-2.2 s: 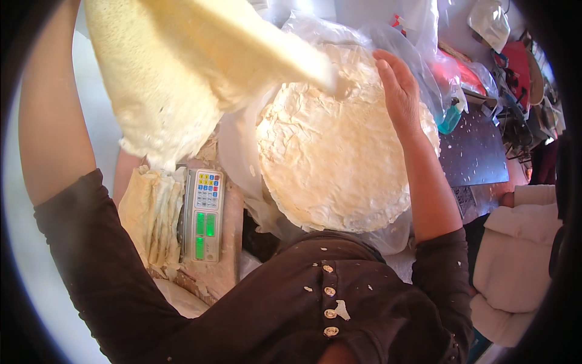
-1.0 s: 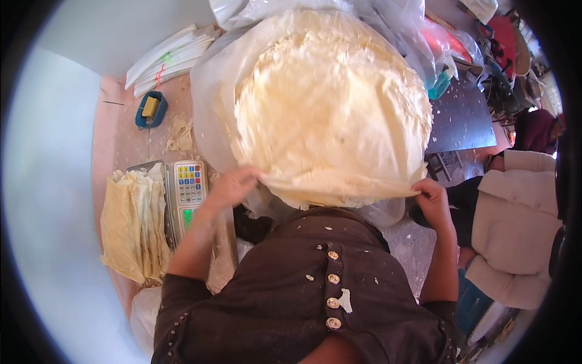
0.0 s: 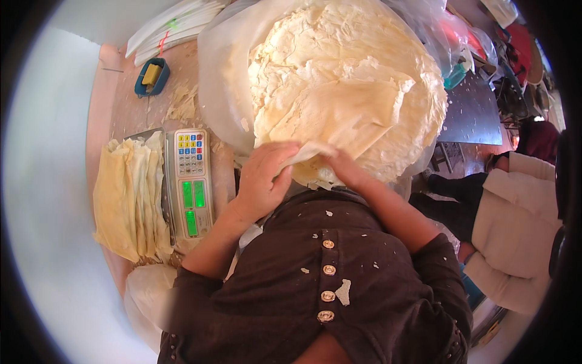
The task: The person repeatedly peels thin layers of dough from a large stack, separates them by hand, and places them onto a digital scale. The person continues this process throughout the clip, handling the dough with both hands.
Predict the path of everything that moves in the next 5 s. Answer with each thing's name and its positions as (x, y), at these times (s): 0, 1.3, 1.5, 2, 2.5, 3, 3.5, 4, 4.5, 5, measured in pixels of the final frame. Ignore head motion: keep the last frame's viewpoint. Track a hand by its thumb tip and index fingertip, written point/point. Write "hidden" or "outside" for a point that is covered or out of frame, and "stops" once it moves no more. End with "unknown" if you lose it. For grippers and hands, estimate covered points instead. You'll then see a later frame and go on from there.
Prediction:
thin pale yellow dough sheet: (332, 118) (356, 117) (349, 111) (332, 110) (49, 291) (89, 225) (117, 201) stops
thin round wrinkled dough sheet: (346, 59) (346, 59) (346, 59) (346, 59) (346, 59) (346, 59) (346, 59) (346, 59) (361, 111) (354, 98)
left hand: (290, 174)/(298, 160) (356, 100)/(363, 77) (331, 124)/(325, 107) (306, 111)/(311, 91) (53, 216)/(56, 190) (86, 206)/(83, 194) (94, 155)/(91, 148) (307, 182)/(326, 165) (319, 161)/(311, 160) (338, 123)/(330, 125)
right hand: (320, 155)/(310, 141) (385, 135)/(359, 127) (388, 133)/(359, 125) (386, 170)/(357, 149) (318, 165)/(299, 155) (283, 174)/(273, 169) (328, 189)/(325, 176) (360, 209)/(360, 198) (365, 205)/(364, 193) (327, 192)/(324, 167)

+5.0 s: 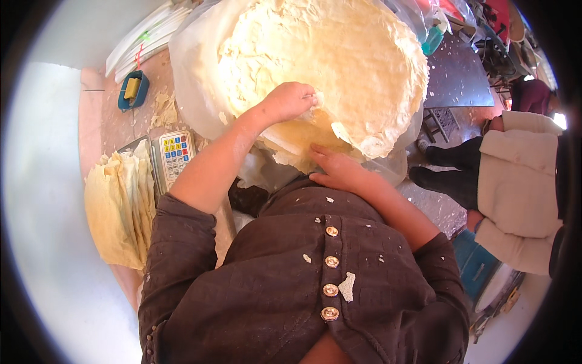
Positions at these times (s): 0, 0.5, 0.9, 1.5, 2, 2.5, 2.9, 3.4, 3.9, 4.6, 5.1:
thin round wrinkled dough sheet: (323, 71) (322, 71) (321, 74) (321, 63) (327, 54) (335, 53) (338, 51) (342, 62) (348, 69) stops
left hand: (316, 101)/(309, 105) (300, 123)/(295, 127) (351, 159)/(351, 138) (337, 102)/(336, 109) (332, 101)/(328, 104) (335, 104)/(334, 106) (334, 93)/(336, 96) (340, 132)/(343, 133) (340, 171)/(344, 164) (373, 260)/(375, 252) (385, 281)/(387, 275)
right hand: (316, 173)/(310, 148) (356, 150)/(352, 150) (360, 149)/(356, 157) (354, 154)/(355, 159) (349, 147)/(355, 148) (304, 163)/(298, 149) (304, 168)/(300, 159) (307, 170)/(301, 157) (329, 195)/(329, 184) (370, 293)/(366, 281) (368, 309)/(366, 301)

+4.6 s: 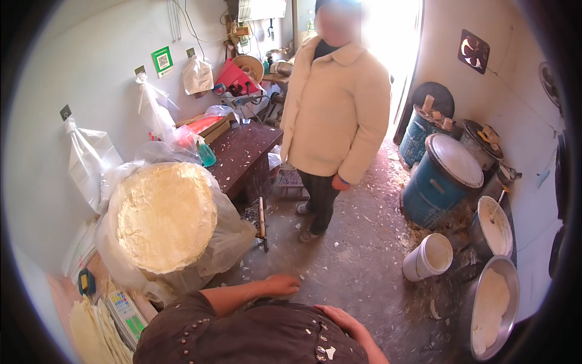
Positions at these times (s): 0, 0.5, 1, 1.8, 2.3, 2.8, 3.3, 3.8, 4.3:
left hand: (296, 291)/(297, 287) (340, 293)/(340, 290) (386, 288)/(382, 288) (512, 165)/(509, 158) (528, 220)/(526, 220) (523, 272)/(524, 268) unknown
right hand: (322, 309)/(314, 308) (368, 322)/(358, 321) (399, 343)/(398, 342) outside outside unknown

